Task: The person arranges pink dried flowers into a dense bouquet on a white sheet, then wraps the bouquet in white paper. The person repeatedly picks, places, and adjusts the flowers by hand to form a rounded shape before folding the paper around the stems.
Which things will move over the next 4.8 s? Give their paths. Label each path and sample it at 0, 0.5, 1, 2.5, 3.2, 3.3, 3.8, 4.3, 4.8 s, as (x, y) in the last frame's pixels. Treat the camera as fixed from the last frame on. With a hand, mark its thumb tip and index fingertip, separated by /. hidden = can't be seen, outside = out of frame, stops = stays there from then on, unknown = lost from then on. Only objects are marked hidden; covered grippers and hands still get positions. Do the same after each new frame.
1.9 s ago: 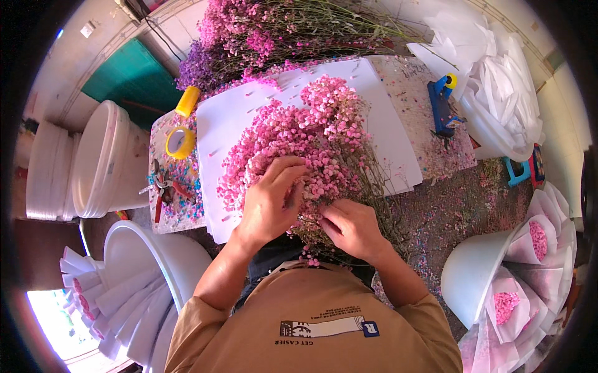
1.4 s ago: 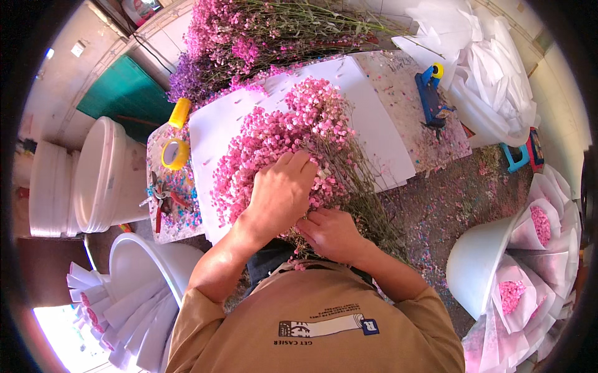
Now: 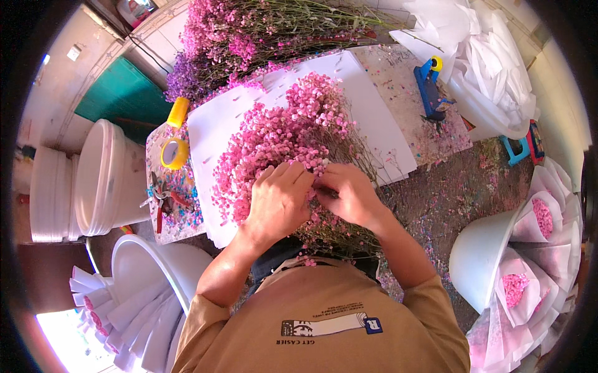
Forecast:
pink dried flower bouquet: (292, 154) (296, 153) (293, 153) (300, 154) (309, 152) (306, 151) (295, 149) (276, 154) (276, 159)
small pale flower sprig: hidden hidden hidden (300, 157) (325, 162) (304, 155) (308, 180) (320, 199) hidden
left hand: (300, 196)/(307, 179) (293, 182)/(294, 176) (298, 189)/(299, 184) (301, 161)/(309, 155) (313, 162)/(316, 154) (295, 158)/(296, 153) (297, 182)/(304, 173) (317, 225)/(322, 202) (341, 203)/(336, 195)
right hand: (319, 196)/(319, 188) (332, 170)/(335, 168) (332, 192)/(339, 184) (315, 219)/(309, 207) (309, 228)/(305, 213) (313, 227)/(308, 211) (336, 208)/(337, 197) (340, 221)/(338, 212) (363, 205)/(363, 201)

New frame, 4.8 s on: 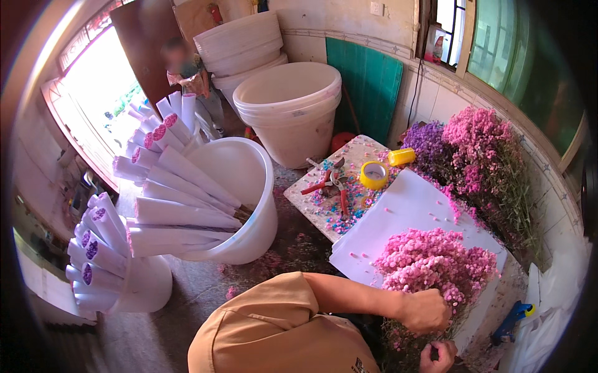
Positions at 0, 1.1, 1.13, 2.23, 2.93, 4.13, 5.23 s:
pink dried flower bouquet: (432, 269) (445, 277) (445, 277) (442, 268) (437, 279) (440, 275) (437, 269)
small pale flower sprig: hidden (376, 249) (371, 249) (349, 244) hidden hidden hidden
left hand: (429, 330)/(432, 324) (379, 238)/(378, 254) (374, 236)/(373, 252) (356, 239)/(363, 239) (322, 258)/(331, 260) (405, 292)/(414, 286) (396, 288)/(410, 284)
right hand: (432, 344)/(435, 341) (435, 331)/(440, 330) (435, 330)/(440, 330) (438, 307)/(446, 302) (426, 318)/(435, 309) (435, 293)/(438, 290) (419, 298)/(428, 288)

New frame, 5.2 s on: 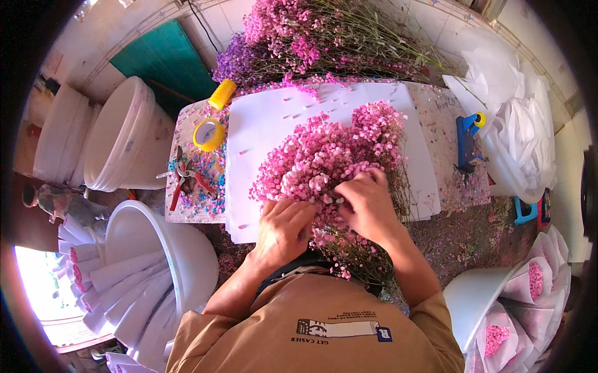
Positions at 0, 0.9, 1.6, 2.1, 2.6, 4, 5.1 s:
pink dried flower bouquet: (332, 168) (335, 166) (335, 162) (347, 164) (340, 162) (342, 168) (380, 190)
left hand: (307, 221)/(315, 208) (339, 222)/(344, 204) (340, 214)/(337, 206) (303, 174)/(318, 165) (325, 191)/(330, 181) (306, 169)/(300, 160) (344, 257)/(348, 217)
right hand: (343, 206)/(340, 192) (347, 200)/(353, 194) (347, 198)/(349, 193) (345, 202)/(344, 196) (345, 202)/(343, 197) (342, 200)/(344, 190) (401, 242)/(425, 195)

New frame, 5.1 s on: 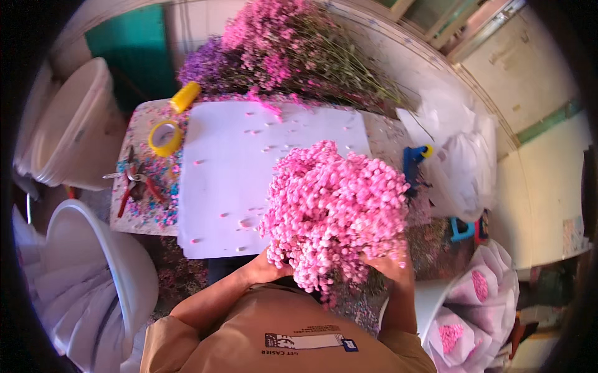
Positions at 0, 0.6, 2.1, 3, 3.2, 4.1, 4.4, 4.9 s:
pink dried flower bouquet: (336, 210) (329, 225) (323, 221) (312, 230) (329, 214) (339, 232) (338, 230) (321, 227)
left hand: (302, 271)/(304, 234) (298, 265)/(299, 255) (333, 265)/(328, 259) (224, 270)/(226, 255) (342, 273)/(355, 257) (314, 261)/(330, 257) (328, 275)/(343, 267) (334, 290)/(349, 278)
right hand: (355, 257)/(377, 215) (346, 260)/(362, 235) (336, 262)/(363, 235) (320, 260)/(357, 228) (317, 259)/(351, 230) (337, 281)/(364, 251) (341, 285)/(347, 280) (348, 283)/(350, 281)

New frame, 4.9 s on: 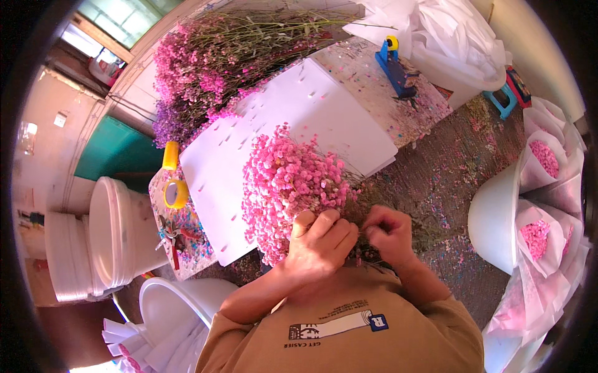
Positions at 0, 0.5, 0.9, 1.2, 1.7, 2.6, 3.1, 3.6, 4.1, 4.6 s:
pink dried flower bouquet: (297, 191) (299, 195) (308, 189) (297, 195) (289, 188) (281, 185) (283, 191) (278, 184) (285, 183) (281, 194)
left hand: (343, 248)/(351, 229) (153, 240)/(164, 228) (271, 282)/(267, 258) (307, 255)/(299, 219) (252, 234)/(239, 217) (264, 219)/(255, 210) (229, 249)/(241, 261) (275, 229)/(271, 225) (270, 195)/(267, 189) (229, 168)/(228, 168)
right hand: (366, 231)/(366, 228) (337, 222)/(345, 204) (365, 183)/(365, 135) (338, 214)/(326, 164) (319, 210)/(314, 167) (318, 227)/(319, 168) (309, 233)/(315, 175) (310, 234)/(312, 180) (311, 235)/(310, 183) (314, 238)/(314, 183)

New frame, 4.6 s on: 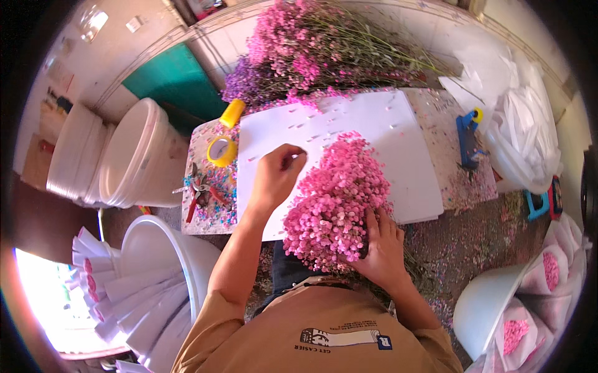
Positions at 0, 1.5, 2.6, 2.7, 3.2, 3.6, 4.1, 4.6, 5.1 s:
pink dried flower bouquet: (336, 203) (361, 198) (366, 184) (362, 185) (344, 189) (342, 188) (347, 186) stops
left hand: (305, 158)/(303, 157) (322, 245)/(323, 221) (317, 224)/(313, 208) (314, 221)/(311, 207) (303, 219)/(284, 209) (290, 221)/(291, 221) (288, 224)/(289, 224) (287, 226)/(284, 228) (261, 269)/(258, 267)
right hand: (346, 256)/(371, 208) (423, 246)/(440, 205) (420, 190)/(429, 169) (416, 186)/(426, 166) (324, 257)/(321, 247) (314, 239)/(313, 218) (293, 228)/(295, 224) (290, 227)/(295, 224) (303, 259)/(303, 242)

